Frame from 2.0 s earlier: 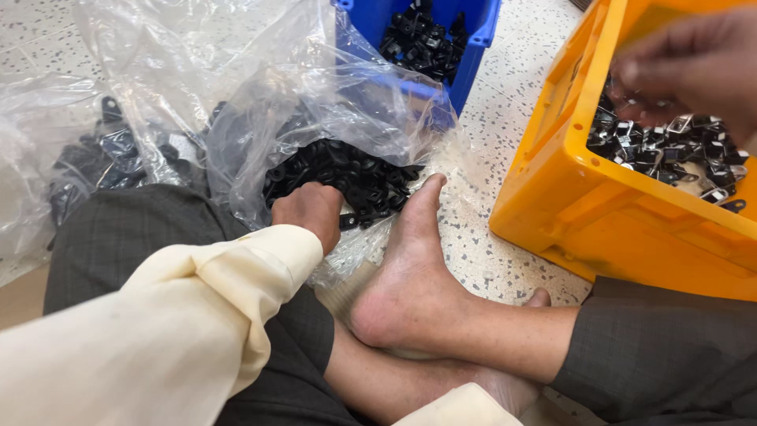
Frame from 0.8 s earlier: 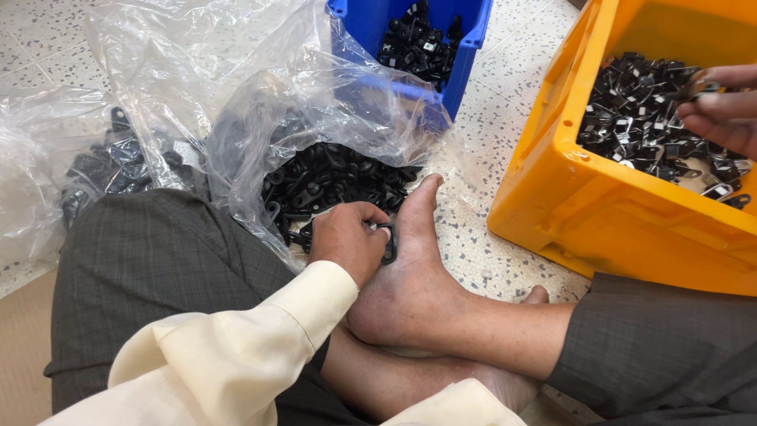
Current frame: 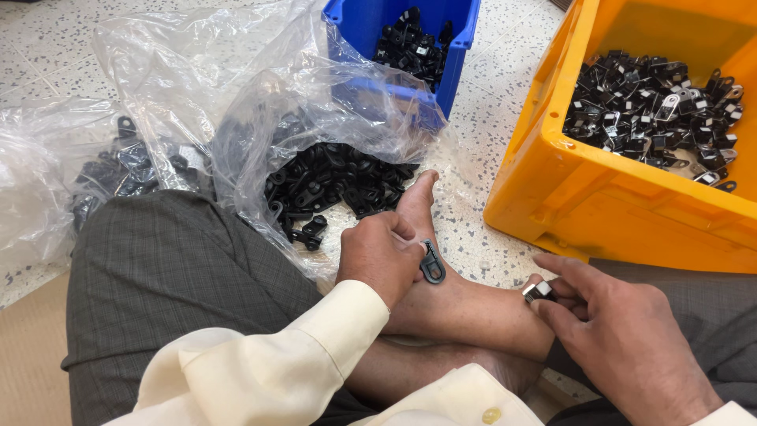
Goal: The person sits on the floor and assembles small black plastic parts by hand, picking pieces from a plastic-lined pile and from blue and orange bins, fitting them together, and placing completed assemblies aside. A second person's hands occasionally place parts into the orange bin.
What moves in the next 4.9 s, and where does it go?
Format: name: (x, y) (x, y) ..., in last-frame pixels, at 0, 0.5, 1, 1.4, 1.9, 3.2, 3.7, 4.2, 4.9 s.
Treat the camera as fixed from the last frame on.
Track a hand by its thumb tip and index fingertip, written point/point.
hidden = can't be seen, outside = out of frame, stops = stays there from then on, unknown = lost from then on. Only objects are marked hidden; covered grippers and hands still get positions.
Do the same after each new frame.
black rubber sleeve: (432, 263) (456, 266) (480, 281) (480, 267) (479, 250) (466, 269) (460, 272) (464, 285) (467, 275)
black metal bracket with white pad: (538, 292) (518, 268) (493, 270) (497, 263) (493, 250) (475, 260) (471, 266) (467, 271) (467, 272)
left hand: (420, 248)/(413, 241) (435, 241)/(430, 244) (461, 258)/(461, 262) (472, 273)/(479, 257) (484, 271)/(467, 230) (477, 293)/(463, 259) (468, 296)/(460, 261) (465, 287)/(454, 269) (470, 298)/(450, 271)
right hand: (543, 308)/(546, 271) (524, 285)/(526, 259) (489, 286)/(502, 260) (494, 274)/(499, 254) (509, 262)/(504, 255) (497, 271)/(483, 280) (488, 284)/(473, 295) (496, 277)/(487, 289) (501, 271)/(490, 279)

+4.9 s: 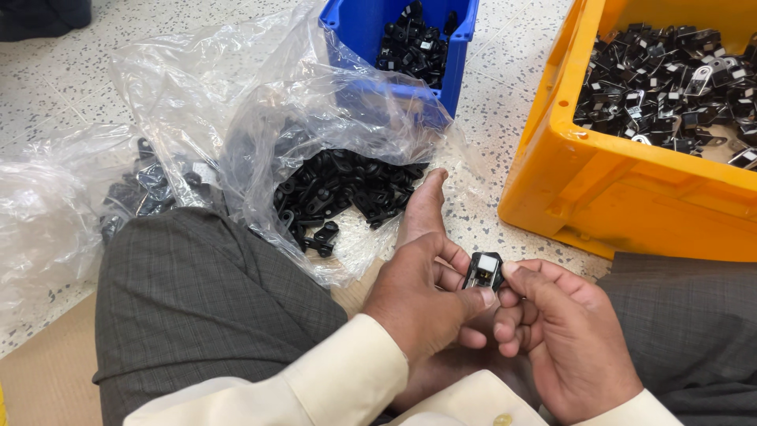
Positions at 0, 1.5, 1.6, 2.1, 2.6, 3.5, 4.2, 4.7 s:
black rubber sleeve: (484, 273) (477, 263) (477, 265) (467, 261) (470, 264) (504, 261) (495, 261) (487, 272)
black metal bracket with white pad: (484, 271) (479, 259) (478, 262) (460, 258) (472, 266) hidden (492, 265) (485, 269)
left hand: (487, 298)/(466, 270) (479, 284)/(475, 245) (477, 280)/(470, 251) (483, 273)/(454, 254) (495, 270)/(486, 256) (486, 262)/(488, 267) (479, 254)/(482, 261) (471, 262)/(476, 273)
right hand: (520, 268)/(509, 277) (499, 288)/(486, 292) (496, 284)/(486, 286) (506, 279)/(498, 279) (510, 271)/(501, 278) (511, 266)/(501, 282) (512, 266)/(502, 265) (509, 267)/(505, 264)

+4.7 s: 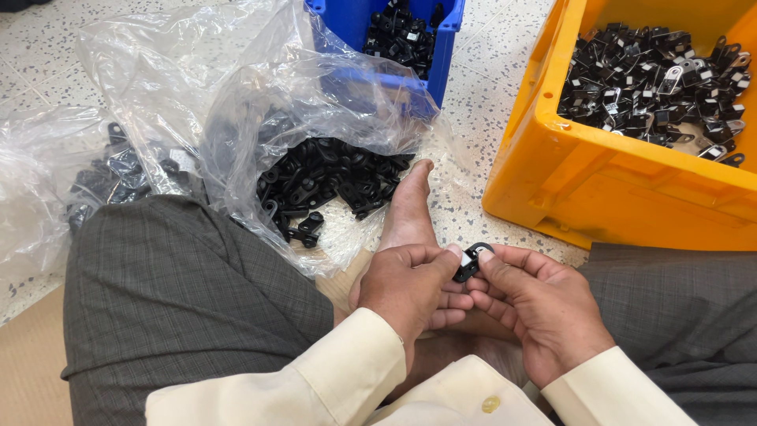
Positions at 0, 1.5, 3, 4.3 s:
black metal bracket with white pad: hidden hidden (678, 151) (594, 282)
left hand: (456, 253)/(460, 264) (327, 223)/(327, 207) (429, 271)/(440, 263) (430, 255)/(427, 198)
right hand: (492, 259)/(488, 255) (431, 140)/(352, 159) (674, 132)/(661, 153) (598, 296)/(593, 267)

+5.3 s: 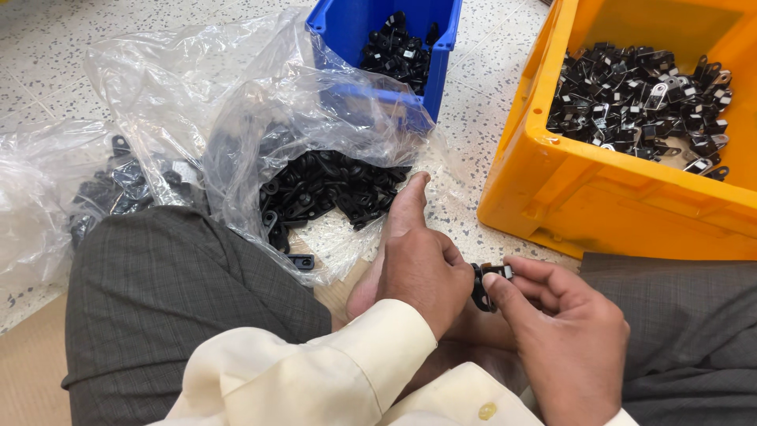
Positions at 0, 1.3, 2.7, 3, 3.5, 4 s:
black rubber sleeve: (480, 288) (471, 260) (465, 283) (466, 287) (472, 272) (462, 268)
black metal bracket with white pad: (498, 272) (480, 261) (465, 277) (466, 286) (473, 269) (463, 266)
left hand: (455, 253)/(455, 259) (467, 280)/(463, 239) (458, 299)/(458, 261) (456, 302)/(458, 265) (470, 292)/(465, 259) (460, 284)/(459, 261)
right hand: (496, 284)/(510, 266) (498, 266)/(496, 263) (497, 274)/(485, 283) (492, 280)/(486, 292) (496, 295)/(487, 299) (479, 293)/(481, 290)

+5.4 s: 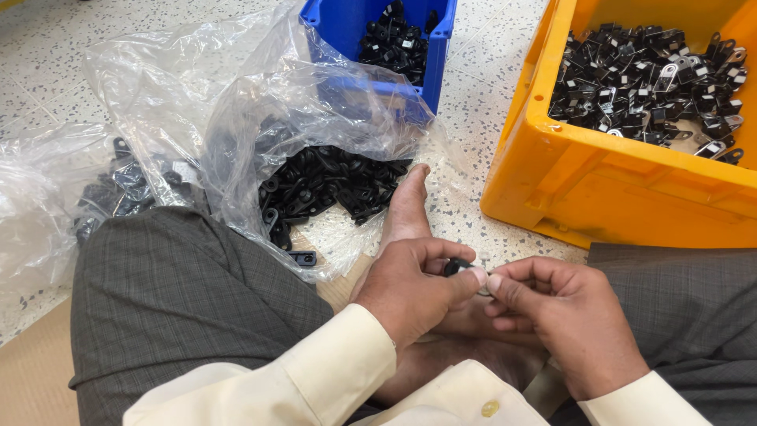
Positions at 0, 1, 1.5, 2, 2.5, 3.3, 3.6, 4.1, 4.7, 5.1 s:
black rubber sleeve: (459, 267) (486, 268) (481, 251) (466, 255) (487, 266) (466, 261) (475, 263) (484, 271) hidden hidden
black metal bracket with white pad: (464, 269) hidden hidden (460, 258) (483, 263) (468, 260) (476, 260) (483, 267) hidden hidden
left hand: (483, 272)/(476, 257) (479, 274)/(472, 266) (482, 260)/(468, 255) (479, 269)/(457, 262) (455, 240)/(466, 260) (463, 277)/(450, 266) (465, 263)/(462, 266) (473, 290)/(460, 275) (375, 210)/(374, 182) (364, 218)/(344, 206)
right hand: (506, 279)/(497, 281) (503, 277)/(495, 280) (513, 274)/(521, 254) (488, 284)/(481, 280) (515, 266)/(505, 263) (497, 284)/(489, 288) (528, 261)/(513, 252) (507, 257)/(499, 259) (596, 98)/(593, 88) (586, 143)/(587, 153)

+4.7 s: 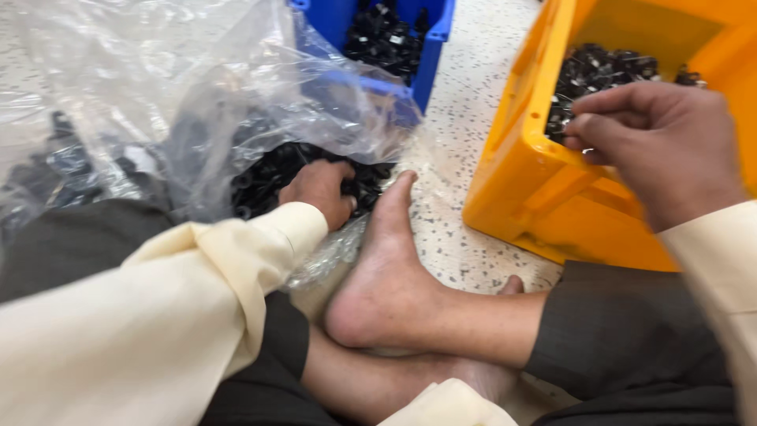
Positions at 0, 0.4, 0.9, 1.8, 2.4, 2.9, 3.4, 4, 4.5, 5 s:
black rubber sleeve: hidden (337, 228) (329, 246) (418, 255) (439, 315) (435, 315) (449, 292) (474, 305) (468, 283) hidden
black metal bracket with white pad: hidden hidden hidden (541, 242) (498, 294) (523, 293) (525, 296) (488, 285) (482, 276) (480, 271)
left hand: (352, 209)/(352, 180) (341, 218)/(320, 204) (336, 211)/(340, 235) (433, 260)/(427, 254) (445, 299)/(434, 288) (428, 306)/(426, 287) (439, 285)/(433, 276) (454, 282)/(456, 293) (460, 283)/(463, 276) (456, 294)/(472, 273)
right hand: (580, 118)/(577, 107) (562, 158)/(561, 167) (401, 179)/(315, 237) (583, 242)/(561, 235) (501, 306)/(499, 274) (525, 312)/(527, 279) (530, 314)/(536, 284) (485, 302)/(496, 279) (484, 288)/(493, 272) (488, 282)/(485, 275)

